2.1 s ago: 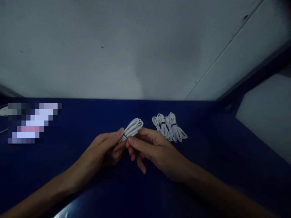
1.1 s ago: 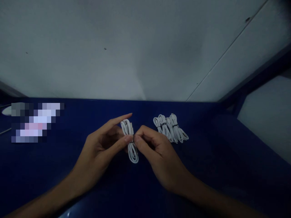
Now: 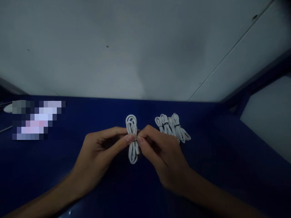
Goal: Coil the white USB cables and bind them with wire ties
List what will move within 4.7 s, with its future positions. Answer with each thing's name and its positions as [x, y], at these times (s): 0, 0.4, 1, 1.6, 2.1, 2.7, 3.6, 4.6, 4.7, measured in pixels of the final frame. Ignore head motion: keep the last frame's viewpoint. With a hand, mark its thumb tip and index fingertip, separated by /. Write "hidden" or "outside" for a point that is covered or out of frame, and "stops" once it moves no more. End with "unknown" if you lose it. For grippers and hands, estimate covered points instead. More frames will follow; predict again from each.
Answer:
coiled white USB cable with black tie: [132, 139] [136, 146] [135, 143] [140, 143] [137, 145] [135, 139] [135, 137] [135, 131] [135, 131]
left hand: [135, 136]/[139, 130] [134, 138]/[140, 135] [135, 131]/[136, 121] [133, 143]/[140, 137] [136, 137]/[138, 123] [133, 141]/[137, 134] [133, 131]/[129, 156] [133, 133]/[138, 132] [133, 135]/[138, 132]
right hand: [137, 140]/[144, 155] [139, 138]/[142, 154] [138, 138]/[143, 153] [138, 132]/[142, 147] [138, 136]/[142, 149] [138, 133]/[143, 147] [138, 132]/[143, 149] [136, 143]/[138, 148] [136, 143]/[137, 148]

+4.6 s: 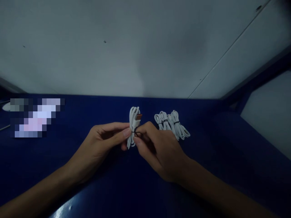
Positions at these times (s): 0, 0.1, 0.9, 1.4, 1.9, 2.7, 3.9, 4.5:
coiled white USB cable with black tie: [134, 128] [134, 128] [131, 128] [131, 130] [132, 135] [134, 143] [136, 138] [134, 137]
left hand: [132, 130]/[137, 129] [132, 131]/[137, 128] [132, 130]/[139, 128] [130, 132]/[140, 132] [131, 138]/[141, 139] [133, 141]/[136, 170] [139, 139]/[142, 151] [135, 134]/[139, 155]
right hand: [135, 140]/[137, 144] [135, 139]/[136, 144] [136, 134]/[132, 140] [132, 135]/[143, 128] [129, 140]/[134, 133] [133, 150]/[128, 133] [133, 130]/[142, 133] [134, 126]/[135, 137]

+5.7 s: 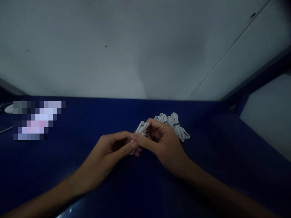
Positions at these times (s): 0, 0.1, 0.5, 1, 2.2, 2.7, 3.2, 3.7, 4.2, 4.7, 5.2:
coiled white USB cable with black tie: [139, 136] [139, 134] [135, 138] [137, 141] [138, 138] [137, 135] [135, 137] [155, 122] [174, 124] [174, 126] [163, 127]
coiled white USB cable with black tie: [164, 121] [164, 121] [164, 121] [164, 121] [164, 121] [164, 121] [164, 121] [164, 121] [164, 121] [164, 121] [155, 126]
coiled white USB cable with black tie: [170, 124] [170, 124] [170, 124] [170, 124] [170, 124] [170, 124] [170, 124] [170, 124] [170, 124] [170, 124] [160, 134]
coiled white USB cable with black tie: [178, 127] [178, 127] [178, 127] [178, 127] [178, 127] [178, 127] [178, 127] [178, 127] [178, 127] [178, 127] [171, 131]
left hand: [140, 143]/[142, 152] [138, 142]/[139, 152] [138, 139]/[142, 158] [136, 137]/[141, 158] [139, 147]/[141, 144] [139, 140]/[143, 147] [138, 136]/[146, 150] [132, 130]/[143, 142] [137, 137]/[143, 147] [136, 140]/[142, 147] [132, 135]/[134, 135]
right hand: [130, 140]/[139, 139] [128, 141]/[141, 141] [132, 134]/[132, 138] [132, 135]/[131, 131] [130, 139]/[137, 141] [130, 139]/[139, 137] [131, 135]/[130, 134] [150, 113]/[149, 120] [167, 115]/[171, 110] [180, 109]/[182, 117] [169, 114]/[171, 129]

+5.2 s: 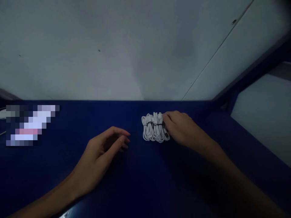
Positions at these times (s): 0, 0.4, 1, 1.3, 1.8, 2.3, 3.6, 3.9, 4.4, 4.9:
coiled white USB cable with black tie: [158, 127] [136, 128] [127, 135] [125, 139] [124, 141] [130, 142] [123, 139] stops
coiled white USB cable with black tie: [149, 127] [128, 126] [117, 129] [116, 131] [113, 130] [110, 130] [83, 128] [90, 127] [86, 128] [88, 130]
coiled white USB cable with black tie: [154, 134] [132, 134] [121, 137] [121, 138] [122, 139] [122, 140] [96, 129] [104, 133] [99, 128] [98, 134]
coiled white USB cable with black tie: [165, 131] [142, 129] [131, 133] [128, 135] stops
left hand: [127, 136]/[130, 136] [124, 131]/[125, 126] [125, 130]/[113, 120] [123, 129]/[117, 123] [120, 131]/[114, 129] [118, 130]/[114, 130] [90, 121]/[84, 124] [100, 128]/[94, 121] [94, 126]/[88, 123] [102, 126]/[87, 123]
right hand: [164, 115]/[166, 129] [148, 120]/[139, 126] [129, 135]/[126, 123] [122, 142]/[126, 128] [122, 142]/[127, 129] [128, 141]/[128, 128] [89, 129]/[99, 116] [98, 130]/[106, 119] [92, 124]/[100, 115] [116, 122]/[121, 120]

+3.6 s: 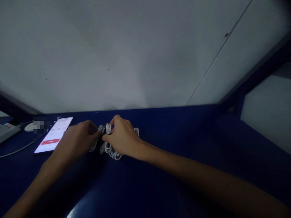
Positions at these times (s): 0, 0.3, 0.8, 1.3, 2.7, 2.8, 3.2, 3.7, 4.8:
coiled white USB cable with black tie: [136, 136] [136, 136] [136, 136] [136, 136] [125, 141] [110, 137] [109, 131] [115, 137] [118, 140]
coiled white USB cable with black tie: [97, 137] [104, 136] [99, 137] [103, 139] [100, 140] [99, 141] [96, 142] [98, 143] [99, 140]
coiled white USB cable with black tie: [109, 138] [115, 141] [112, 137] [110, 142] [103, 147] [103, 147] [103, 147] [103, 147] [108, 144]
left hand: [102, 131]/[97, 133] [110, 136]/[105, 130] [106, 135]/[100, 132] [113, 135]/[100, 133] [106, 128]/[100, 134] unknown
right hand: [103, 138]/[110, 126] [110, 138]/[116, 128] [105, 134]/[111, 125] [124, 131]/[129, 128] [116, 133]/[122, 122] [103, 127]/[111, 117] [102, 122]/[105, 117] [108, 128]/[112, 120] [117, 128]/[117, 131]

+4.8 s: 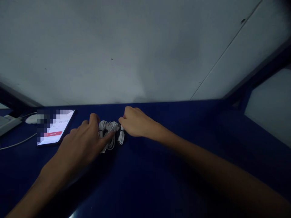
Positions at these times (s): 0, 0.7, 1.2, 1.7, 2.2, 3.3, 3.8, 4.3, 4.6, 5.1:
coiled white USB cable with black tie: [121, 133] [119, 134] [117, 131] [109, 124] [114, 127] stops
coiled white USB cable with black tie: [138, 136] [138, 136] [138, 136] [138, 136] [138, 136] [155, 139] [154, 142] [153, 143] stops
right hand: [120, 121]/[120, 123] [114, 131]/[122, 135] [112, 128]/[121, 132] [106, 114]/[111, 128] [130, 118]/[131, 125] [156, 135]/[150, 125] [164, 132]/[160, 126] [152, 145]/[153, 148] [153, 144]/[152, 151] [153, 144]/[152, 152]

